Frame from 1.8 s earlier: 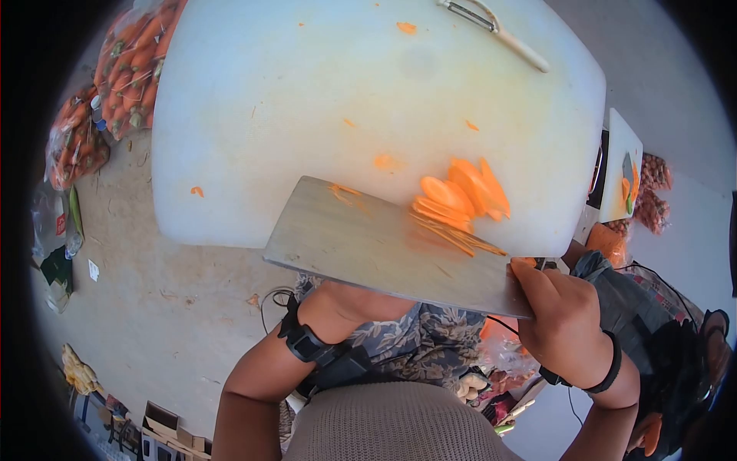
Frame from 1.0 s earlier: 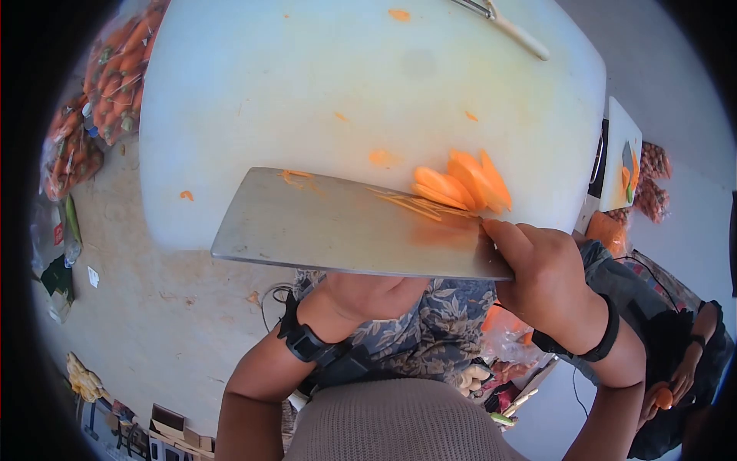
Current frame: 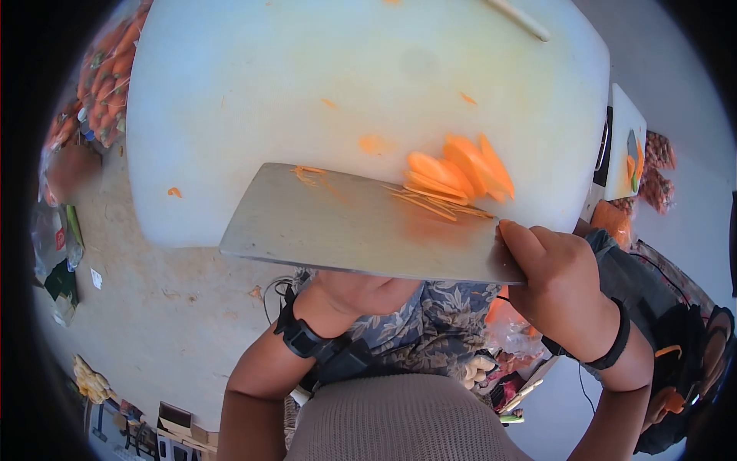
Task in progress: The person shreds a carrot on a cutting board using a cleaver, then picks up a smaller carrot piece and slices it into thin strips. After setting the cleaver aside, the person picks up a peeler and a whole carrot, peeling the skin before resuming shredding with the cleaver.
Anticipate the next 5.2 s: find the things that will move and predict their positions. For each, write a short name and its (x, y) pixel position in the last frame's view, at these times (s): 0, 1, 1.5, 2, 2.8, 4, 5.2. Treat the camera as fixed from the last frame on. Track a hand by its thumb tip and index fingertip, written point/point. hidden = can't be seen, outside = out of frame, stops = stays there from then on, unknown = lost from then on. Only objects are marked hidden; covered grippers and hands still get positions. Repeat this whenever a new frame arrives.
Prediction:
large steel cleaver: (371, 227) (380, 225) (382, 147) (378, 184) (357, 203) (566, 134) (579, 136)
sliced orange carrot: (454, 177) (452, 179) (455, 176) (451, 175) (453, 175) (500, 189) (504, 195)
left hand: (416, 256)/(429, 233) (408, 244)/(425, 229) (423, 220)/(430, 215) (410, 229)/(426, 215) (412, 229)/(425, 216) (475, 185)/(498, 167) (487, 203)/(520, 160)
right hand: (525, 271)/(507, 234) (529, 279)/(514, 244) (487, 232)/(493, 220) (510, 260)/(507, 242) (490, 252)/(498, 246) (563, 205)/(563, 202) (561, 206)/(561, 201)

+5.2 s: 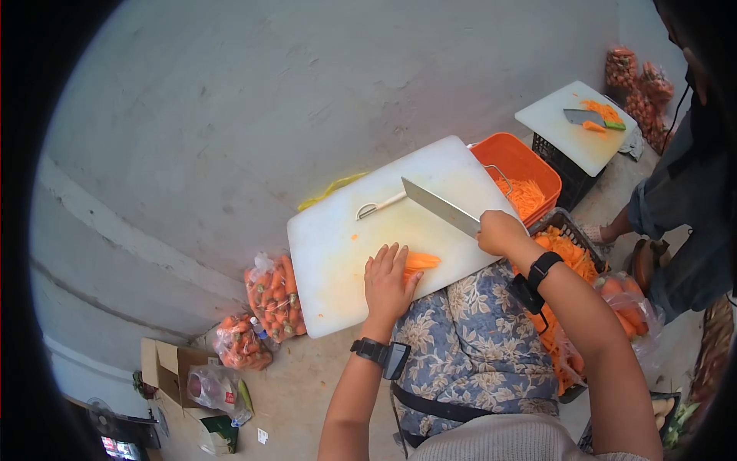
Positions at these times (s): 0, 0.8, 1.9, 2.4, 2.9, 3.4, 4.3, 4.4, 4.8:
large steel cleaver: (442, 209) (444, 208) (441, 209) (437, 215) (424, 263) (446, 287) (438, 298) (433, 294) (432, 296)
sliced orange carrot: (418, 264) (407, 263) (376, 276) (374, 278) (375, 277) (378, 284) stops
left hand: (414, 272)/(404, 249) (382, 270)/(375, 257) (421, 267)/(424, 256) (423, 274)/(423, 262) (416, 283)/(418, 270) (422, 297)/(423, 284) stops
right hand: (480, 238)/(488, 235) (484, 236)/(490, 234) (482, 238)/(488, 236) (478, 241)/(486, 240) (484, 269)/(479, 259) (506, 278)/(486, 260) (498, 272)/(479, 259) (493, 273)/(476, 261) (492, 274)/(476, 262)

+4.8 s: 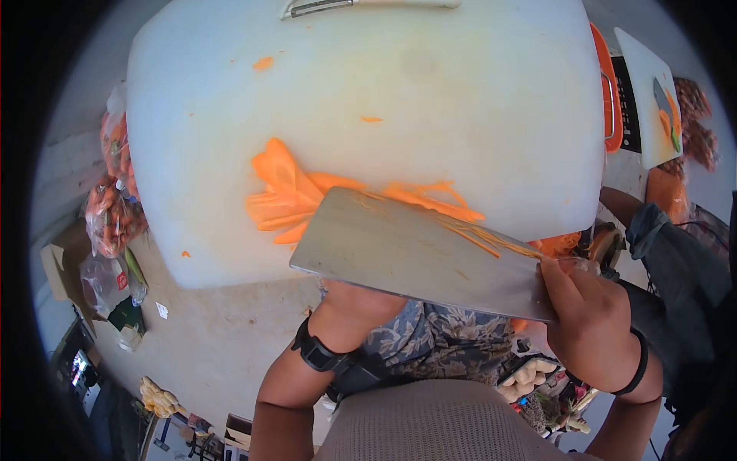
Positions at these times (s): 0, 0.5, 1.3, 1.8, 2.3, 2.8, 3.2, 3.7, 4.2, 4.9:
large steel cleaver: (424, 256) (388, 231) (390, 224) (445, 261) (394, 226) (426, 251) (418, 250) (409, 240) (382, 213) (370, 196)
sliced orange carrot: (297, 196) (267, 173) (261, 173) (294, 196) (267, 179) (285, 197) (279, 195) (272, 187) (273, 189) (281, 199)
left hand: (410, 251)/(413, 231) (409, 244)/(417, 235) (399, 245)/(413, 234) (408, 253)/(417, 235) (401, 246)/(412, 234) (406, 246)/(417, 234) (408, 252)/(410, 234) (398, 251)/(409, 233) (395, 237)/(413, 220) (404, 237)/(416, 220)
right hand: (555, 299)/(545, 262) (524, 268)/(520, 251) (527, 269)/(527, 261) (571, 316)/(563, 275) (528, 275)/(531, 271) (553, 305)/(551, 286) (549, 299)/(546, 283) (540, 301)/(543, 298) (512, 269)/(514, 267) (495, 261)/(497, 248)

